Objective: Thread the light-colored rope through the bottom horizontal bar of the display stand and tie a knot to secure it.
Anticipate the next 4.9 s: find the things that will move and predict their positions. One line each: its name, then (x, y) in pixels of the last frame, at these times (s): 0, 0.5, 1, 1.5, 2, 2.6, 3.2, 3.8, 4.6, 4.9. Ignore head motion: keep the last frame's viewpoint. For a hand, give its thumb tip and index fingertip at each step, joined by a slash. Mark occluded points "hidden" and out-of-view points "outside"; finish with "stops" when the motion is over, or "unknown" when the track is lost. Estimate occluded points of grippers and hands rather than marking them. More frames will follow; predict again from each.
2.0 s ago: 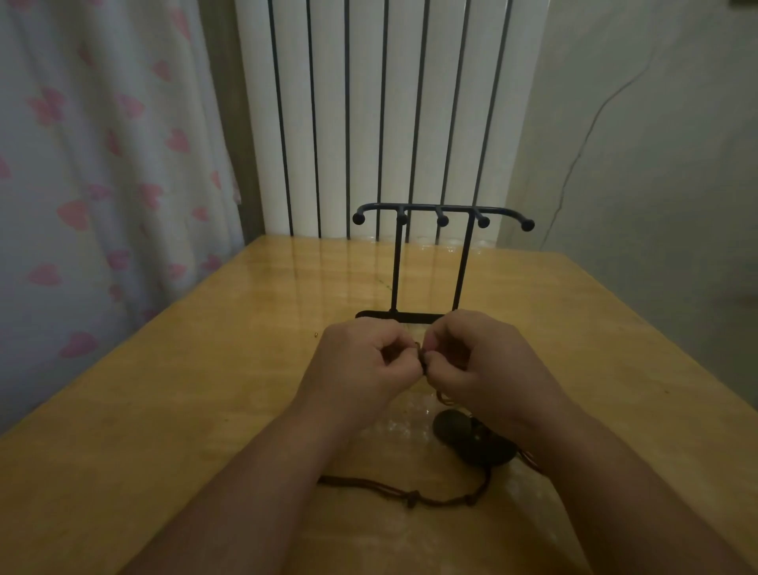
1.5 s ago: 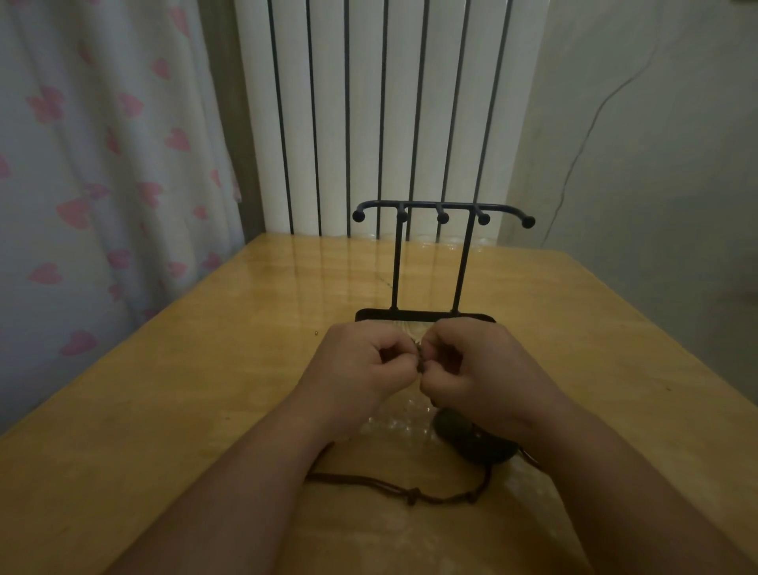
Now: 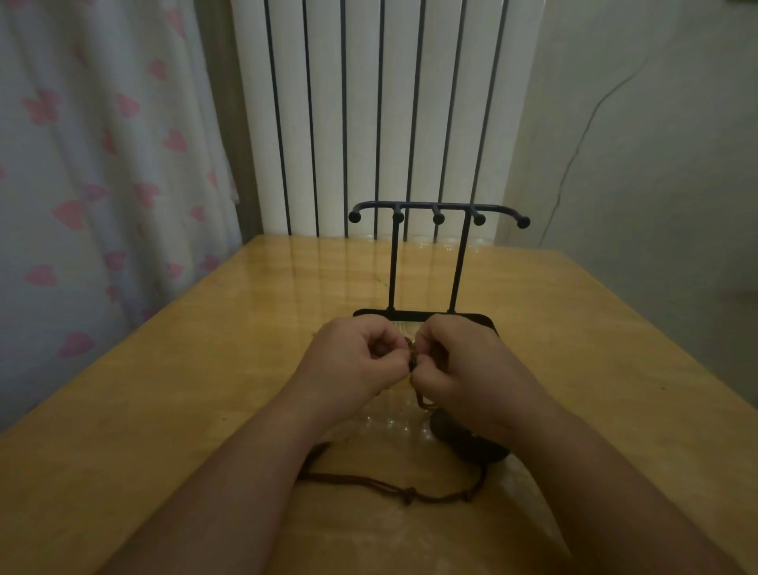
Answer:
light brown cord necklace with round pendants: (413, 365) (417, 372) (418, 371) (415, 376) (412, 379) (412, 381) (410, 377) (408, 378) (402, 365) (409, 368)
right hand: (406, 358)/(412, 358) (419, 343)/(415, 350) (418, 346)/(417, 353) (413, 356)/(412, 363) (406, 361)/(408, 365) (405, 360)/(408, 366) (407, 354)/(408, 361) (408, 358)/(407, 359) (398, 357)/(404, 360) (406, 350)/(410, 355)

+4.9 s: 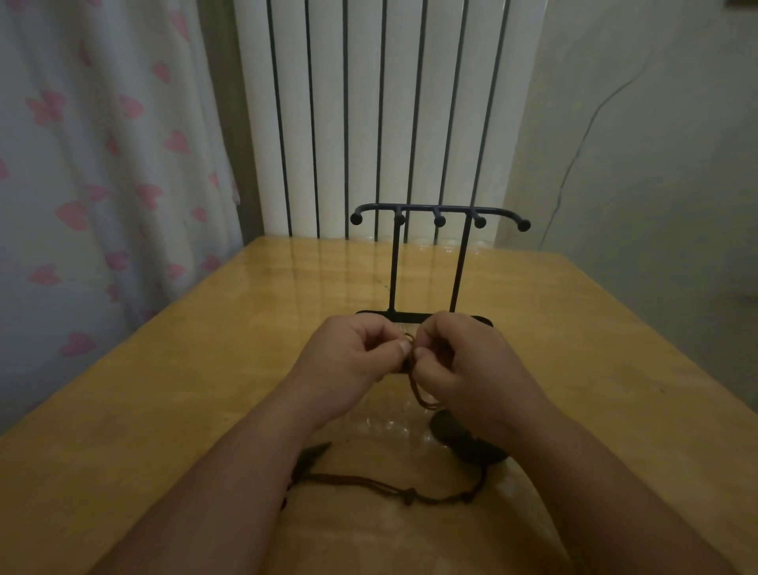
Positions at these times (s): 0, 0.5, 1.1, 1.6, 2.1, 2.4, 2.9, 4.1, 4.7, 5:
left hand: (407, 341)/(413, 355) (406, 360)/(411, 369) (403, 354)/(409, 368) (403, 349)/(406, 365) (404, 355)/(409, 368) (400, 356)/(407, 368) (399, 353)/(407, 365) (407, 345)/(414, 359) (403, 352)/(408, 365) (401, 356)/(404, 369)

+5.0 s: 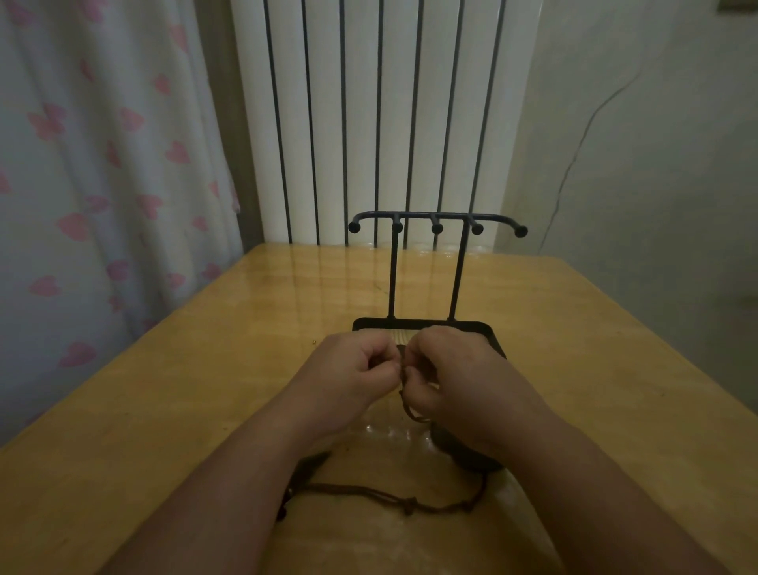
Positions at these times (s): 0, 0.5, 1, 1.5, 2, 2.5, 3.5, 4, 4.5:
light brown cord necklace with round pendants: (403, 379) (403, 378) (404, 374) (402, 373) (403, 373) (406, 370) (404, 365) stops
right hand: (396, 366)/(403, 368) (396, 369)/(400, 370) (395, 371)/(402, 372) (397, 365)/(403, 367) (399, 364)/(403, 364) (401, 364)/(409, 368) (402, 365)/(403, 367) (407, 359)/(408, 362) (406, 355)/(403, 359)

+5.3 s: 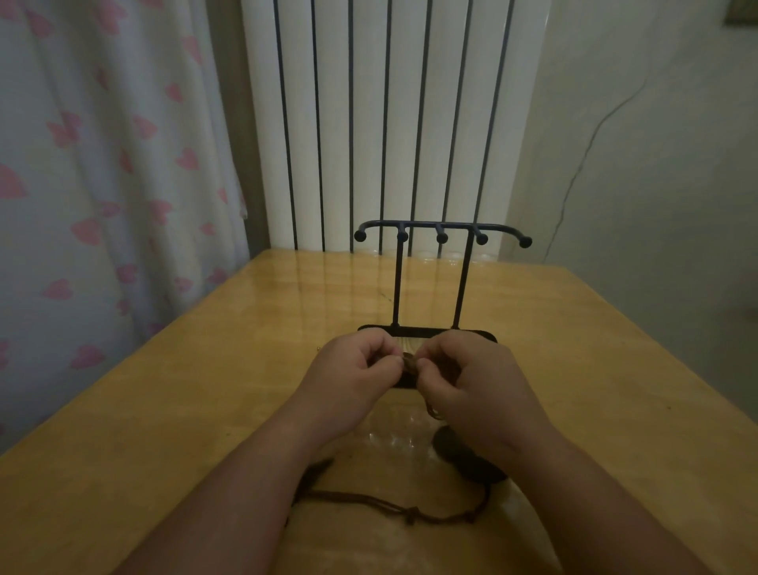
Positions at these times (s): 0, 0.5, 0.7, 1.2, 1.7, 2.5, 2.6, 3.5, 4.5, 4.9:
light brown cord necklace with round pendants: (410, 365) (412, 358) (415, 358) (418, 366) (421, 366) (415, 358) (421, 355) (421, 366) (434, 369) (432, 372)
left hand: (403, 356)/(406, 369) (399, 355)/(403, 368) (405, 353)/(411, 366) (401, 356)/(406, 369) (409, 359)/(425, 372) (366, 336)/(383, 336) (366, 339)/(382, 341) (392, 335)/(404, 333) (431, 375)/(446, 368) (423, 375)/(435, 367)
right hand: (414, 360)/(408, 363) (421, 345)/(414, 354) (419, 346)/(411, 354) (427, 354)/(425, 332) (426, 368)/(422, 354) (429, 344)/(427, 360) (448, 327)/(446, 342) (439, 336)/(441, 359) (454, 316)/(441, 328) (440, 321)/(428, 357)

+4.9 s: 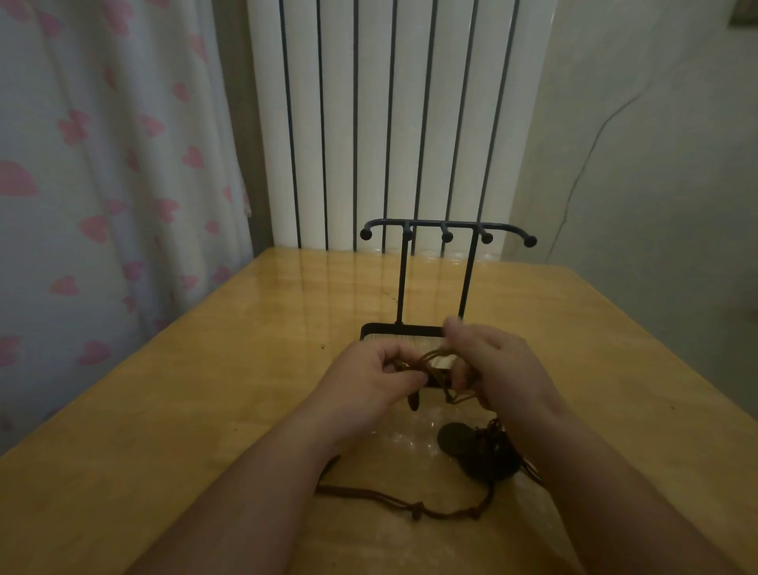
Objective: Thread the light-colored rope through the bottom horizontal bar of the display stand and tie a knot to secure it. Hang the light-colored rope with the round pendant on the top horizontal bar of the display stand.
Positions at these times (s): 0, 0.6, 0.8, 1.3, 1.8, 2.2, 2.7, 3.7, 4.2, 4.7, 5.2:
light brown cord necklace with round pendants: (437, 370) (438, 363) (446, 362) (447, 372) (427, 369) (424, 364) (419, 350) (421, 341) (420, 353) (419, 354) (428, 340)
left hand: (428, 372)/(440, 365) (431, 372)/(437, 351) (411, 363)/(434, 359) (426, 368)/(428, 339) (421, 357)/(426, 343) (406, 343)/(417, 333) (403, 330)/(410, 334) (413, 340)/(427, 340) (414, 347)/(427, 352) (414, 353)/(423, 365) (423, 346)/(428, 343)
right hand: (446, 319)/(433, 355) (474, 307)/(463, 329) (493, 298)/(479, 320) (489, 302)/(458, 314) (428, 348)/(420, 343) (452, 360)/(423, 360) (442, 350)/(427, 356) (430, 339)/(422, 337) (427, 345)/(417, 352) (424, 348)/(413, 352) (436, 336)/(427, 343)

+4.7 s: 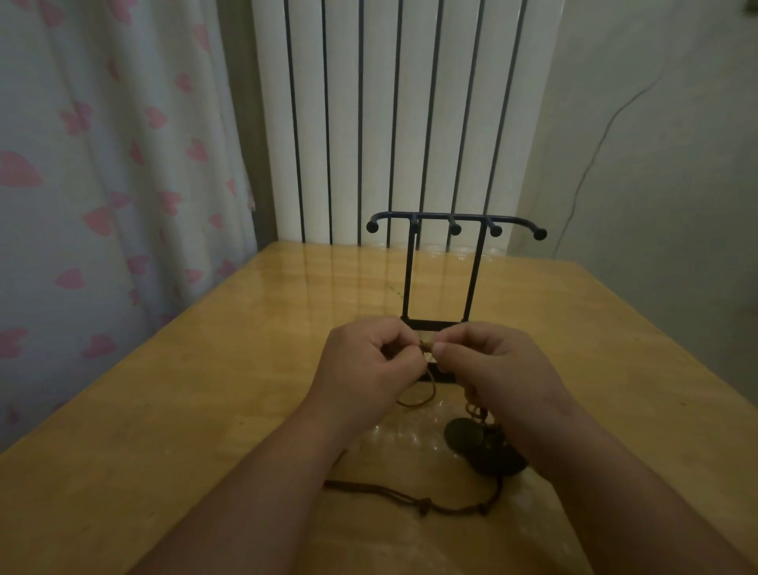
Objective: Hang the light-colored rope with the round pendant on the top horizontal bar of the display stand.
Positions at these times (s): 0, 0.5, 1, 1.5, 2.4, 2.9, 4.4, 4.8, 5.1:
light brown cord necklace with round pendants: (428, 349) (437, 334) (441, 333) (432, 336) (436, 351) (435, 359) (429, 375) (432, 386) (433, 381)
left hand: (422, 347)/(431, 359) (432, 340)/(437, 337) (435, 338)/(445, 333) (425, 335)/(436, 343) (428, 343)/(437, 347) (434, 352)/(443, 359) (428, 368)/(438, 382) (428, 371)/(434, 384) (429, 365)/(436, 375)
right hand: (433, 342)/(421, 346) (445, 329)/(435, 337) (452, 330)/(437, 342) (439, 338)/(433, 335) (435, 356)/(435, 356) (429, 364)/(437, 363) (421, 374)/(428, 378) (423, 378)/(424, 377) (433, 379)/(438, 378)

